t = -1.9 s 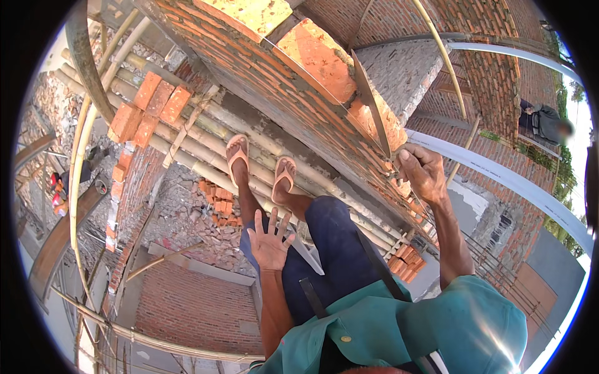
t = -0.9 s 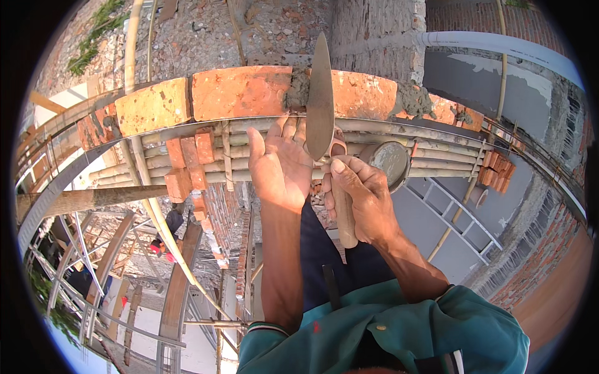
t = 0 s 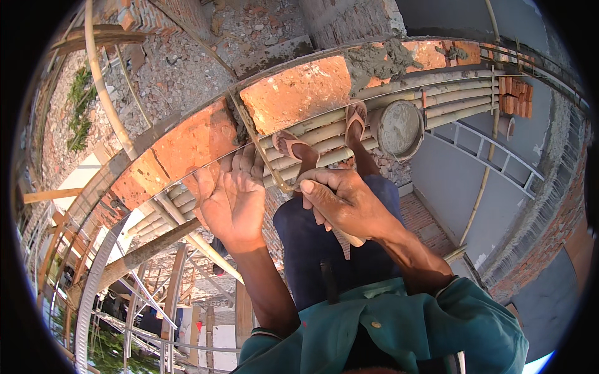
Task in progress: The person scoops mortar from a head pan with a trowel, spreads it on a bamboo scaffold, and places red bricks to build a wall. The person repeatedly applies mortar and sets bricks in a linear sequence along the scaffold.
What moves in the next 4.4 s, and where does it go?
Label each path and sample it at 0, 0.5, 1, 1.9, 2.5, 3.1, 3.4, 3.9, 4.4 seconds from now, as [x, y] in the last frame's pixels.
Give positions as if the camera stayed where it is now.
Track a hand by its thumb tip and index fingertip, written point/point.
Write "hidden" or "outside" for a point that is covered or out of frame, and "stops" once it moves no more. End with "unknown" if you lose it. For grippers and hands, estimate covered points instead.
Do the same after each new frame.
steel trowel with wooden handle: [260, 150] [443, 101] [396, 80] [398, 97] [459, 62] [449, 70] [449, 81] [451, 88] [458, 86]
left hand: [197, 168]/[223, 135] [222, 198]/[211, 173] [347, 118]/[306, 90] [389, 136]/[361, 106] [424, 85]/[419, 85] [447, 7]/[430, 17] [442, 4]/[421, 25] [462, 15]/[427, 18] [412, 83]/[423, 88]
right hand: [304, 186]/[303, 197] [449, 152]/[442, 156] [409, 141]/[410, 132] [423, 147]/[416, 141] [471, 95]/[478, 85] [451, 112]/[455, 105] [454, 126]/[457, 117] [459, 130]/[462, 122] [465, 132]/[469, 123]

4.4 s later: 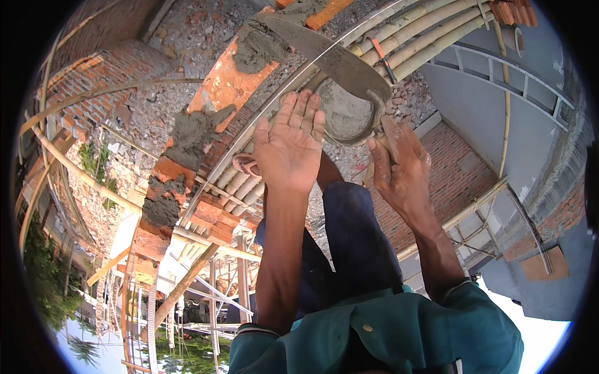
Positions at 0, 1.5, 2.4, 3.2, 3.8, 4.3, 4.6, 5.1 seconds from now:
steel trowel with wooden handle: [339, 64] [350, 38] [362, 34] [353, 37] [305, 94] [360, 119] [349, 123] [351, 112]
left hand: [257, 116]/[295, 94] [263, 75]/[288, 40] [262, 77]/[290, 44] [261, 79]/[290, 48] [235, 146]/[256, 122] [229, 214]/[247, 193] [232, 205]/[252, 183] [237, 195]/[255, 175]
right hand: [373, 144]/[381, 121] [377, 122]/[388, 96] [375, 112]/[388, 88] [374, 113]/[382, 91] [338, 156]/[343, 141] [363, 147]/[365, 140] [368, 126]/[370, 132] [361, 119]/[356, 117]

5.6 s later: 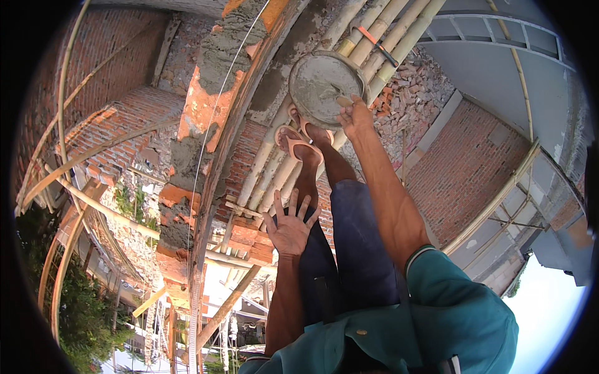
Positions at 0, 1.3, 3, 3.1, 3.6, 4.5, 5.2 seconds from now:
steel trowel with wooden handle: [338, 94] [343, 106] [295, 154] [291, 155] [289, 142] [299, 144] [302, 154]
round mortar bucket with wire handle: [327, 89] [327, 93] [293, 166] [289, 163] stops
left hand: [261, 212]/[277, 189] [328, 137]/[332, 131] [297, 169]/[312, 166] [292, 175]/[305, 170] [327, 193]/[326, 189] [341, 156]/[344, 149] [348, 159]/[350, 153]
right hand: [352, 96]/[349, 100] [386, 65]/[383, 62] [417, 89]/[406, 72] [365, 119]/[346, 106] [309, 129]/[302, 128] [315, 141]/[311, 127] [319, 144]/[316, 129]

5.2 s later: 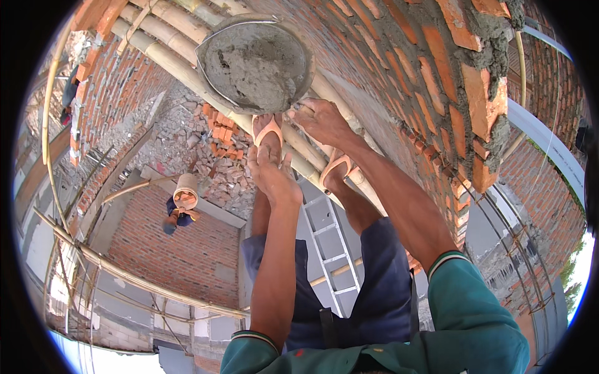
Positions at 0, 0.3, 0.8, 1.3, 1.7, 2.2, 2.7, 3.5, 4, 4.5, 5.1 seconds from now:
steel trowel with wooden handle: [264, 82] [276, 94] [503, 112] [498, 116] [489, 228] [497, 80] [503, 137] [541, 155] [446, 90] [362, 90] [266, 75]
left hand: [261, 151]/[254, 147] [253, 150]/[248, 147] [454, 88]/[419, 44] [487, 61]/[435, 18] [466, 68]/[425, 28] [478, 58]/[437, 20] [485, 81]/[440, 35] [287, 253]/[277, 209] [293, 226]/[298, 197] [304, 181]/[304, 165] [298, 176]/[300, 165]
right hand: [292, 115]/[299, 110] [313, 142]/[315, 131] [491, 186]/[489, 173] [481, 183]/[497, 172] [493, 280]/[489, 267] [512, 138]/[503, 142] [516, 182]/[510, 187] [531, 215]/[522, 219] [434, 137]/[426, 145] [383, 132]/[390, 128] [276, 96]/[285, 99]

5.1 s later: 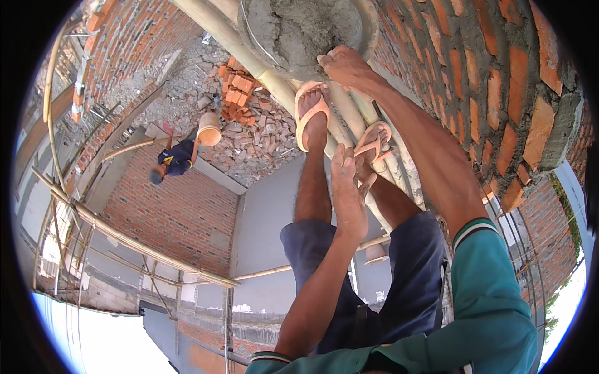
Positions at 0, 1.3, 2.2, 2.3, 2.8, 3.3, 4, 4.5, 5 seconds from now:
steel trowel with wooden handle: [314, 39] [528, 181] [527, 197] [522, 182] [514, 211] [512, 174] [534, 253] [535, 198] [523, 238]
left hand: [346, 160]/[340, 146] [529, 191]/[517, 145] [319, 263]/[343, 236] [331, 250]/[350, 228] [332, 228]/[354, 219] [331, 221]/[356, 217] [327, 214]/[360, 211] stops
right hand: [322, 64]/[330, 70] [511, 222]/[508, 223] [503, 238]/[486, 234] [497, 229]/[476, 231] [493, 241]/[478, 237] [491, 219]/[468, 219] [508, 306]/[510, 296] [536, 228]/[531, 224] [496, 289]/[485, 291]

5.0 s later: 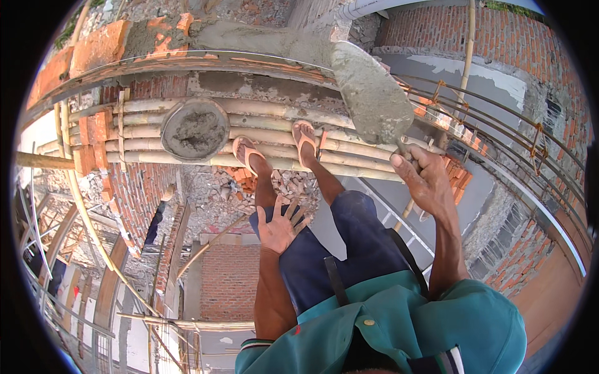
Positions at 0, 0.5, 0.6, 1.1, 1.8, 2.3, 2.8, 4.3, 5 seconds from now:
steel trowel with wooden handle: [373, 98] [365, 87] [374, 90] [280, 118] [213, 136] [219, 151] [391, 125] [299, 166] [350, 50]
left hand: [256, 207]/[282, 194] [259, 206]/[284, 197] [259, 206]/[284, 196] [265, 209]/[288, 198] [259, 213]/[283, 200] [239, 204]/[263, 196] [228, 187]/[250, 187] [223, 184]/[248, 185] [217, 191]/[242, 176]
right hand: [393, 160]/[402, 169] [357, 116]/[364, 116] [367, 118]/[372, 118] [303, 145]/[308, 137] [234, 137]/[236, 129] [249, 167]/[258, 158] [369, 150]/[374, 152] [308, 212]/[313, 205] [381, 56]/[388, 61]

